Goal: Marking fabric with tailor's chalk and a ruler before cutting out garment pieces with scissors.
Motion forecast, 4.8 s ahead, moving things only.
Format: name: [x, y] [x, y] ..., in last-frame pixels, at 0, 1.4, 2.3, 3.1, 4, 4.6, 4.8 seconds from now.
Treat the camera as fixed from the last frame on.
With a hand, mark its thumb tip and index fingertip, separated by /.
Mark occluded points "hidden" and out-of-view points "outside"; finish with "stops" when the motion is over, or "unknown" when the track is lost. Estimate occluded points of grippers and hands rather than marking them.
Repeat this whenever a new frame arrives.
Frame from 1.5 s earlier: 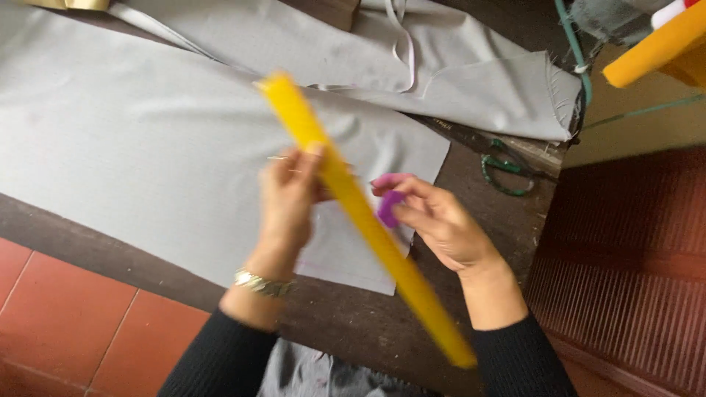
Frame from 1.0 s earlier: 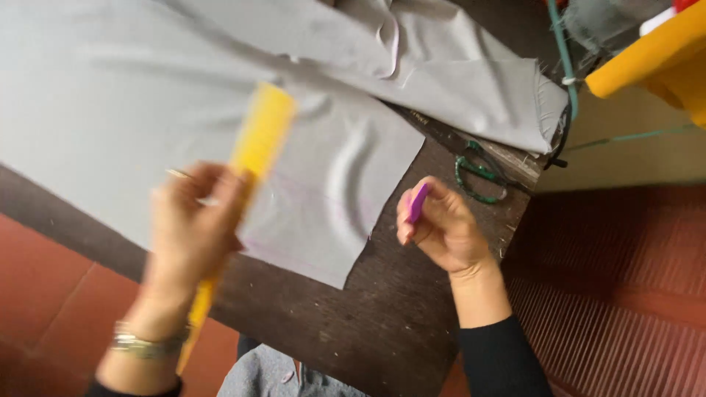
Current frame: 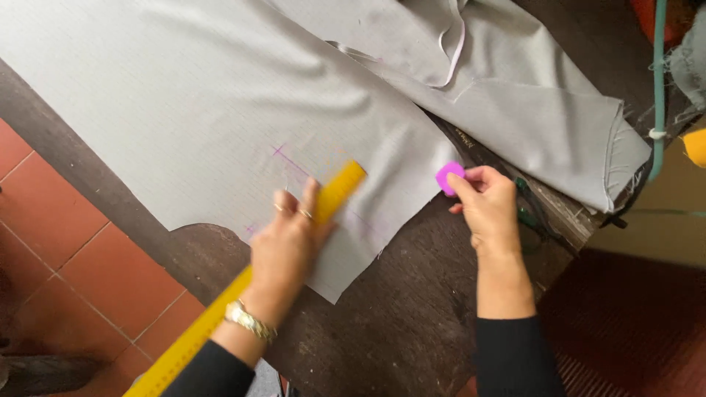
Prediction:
yellow ruler: [224, 305] [265, 351] [266, 348] [192, 197] [414, 270] [412, 266] [409, 261]
purple tailor's chalk: [450, 179] [410, 227] [398, 231] [422, 289] [470, 306] [467, 302] [467, 300]
left hand: [332, 228]/[313, 183] [339, 276]/[339, 246] [341, 276]/[340, 247] [92, 69]/[93, 81] [306, 199]/[274, 163] [325, 209]/[275, 161] [325, 209]/[276, 162]
right hand: [449, 173]/[458, 176] [411, 231]/[412, 227] [398, 233]/[401, 230] [425, 295]/[421, 292] [475, 312]/[469, 304] stops

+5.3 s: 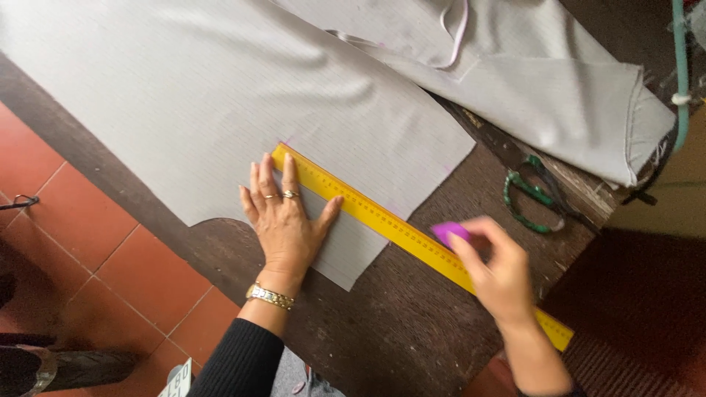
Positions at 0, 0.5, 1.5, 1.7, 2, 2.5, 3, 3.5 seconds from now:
yellow ruler: [425, 246] [388, 221] [430, 253] [433, 246] [479, 127] [486, 93] stops
purple tailor's chalk: [449, 233] [290, 133] [526, 324] [535, 317] [555, 245] [443, 188] [378, 209] [383, 195]
left hand: [342, 202]/[290, 156] [356, 205]/[300, 158] [365, 218]/[290, 160] [349, 201]/[288, 149] [236, 206]/[214, 178] [49, 205]/[43, 185] [359, 179]/[366, 176] [398, 194]/[395, 182]
right hand: [449, 238]/[451, 234] [297, 137]/[299, 132] [524, 321]/[523, 320] [534, 313]/[530, 306] [553, 242]/[558, 242] [455, 193]/[461, 195] [395, 222]/[398, 226] [391, 212]/[394, 219]

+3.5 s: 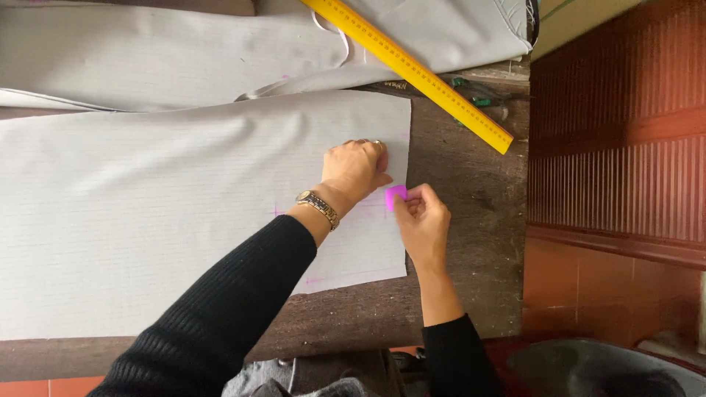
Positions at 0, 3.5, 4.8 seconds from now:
purple tailor's chalk: [396, 197] [444, 205] [444, 205]
chalk-marked grey fabric piece: [154, 215] [164, 250] [225, 246]
left hand: [385, 180]/[376, 172] [40, 314]/[42, 263] [9, 289]/outside
right hand: [395, 198]/[401, 202] [305, 226]/[277, 235] [330, 260]/[362, 236]

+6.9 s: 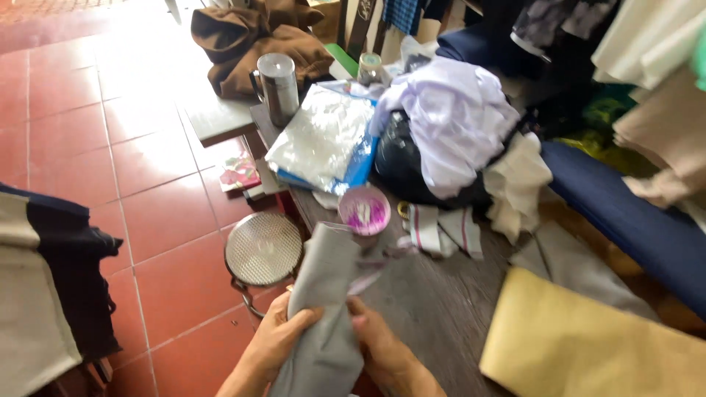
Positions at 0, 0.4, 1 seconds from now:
chalk-marked grey fabric piece: [323, 320] [306, 190] [330, 112]
left hand: [320, 314]/[319, 303] [293, 183]/[294, 178] [366, 133]/[371, 133]
right hand: [357, 321]/[331, 308] [404, 205]/[393, 206] [466, 241]/[469, 244]

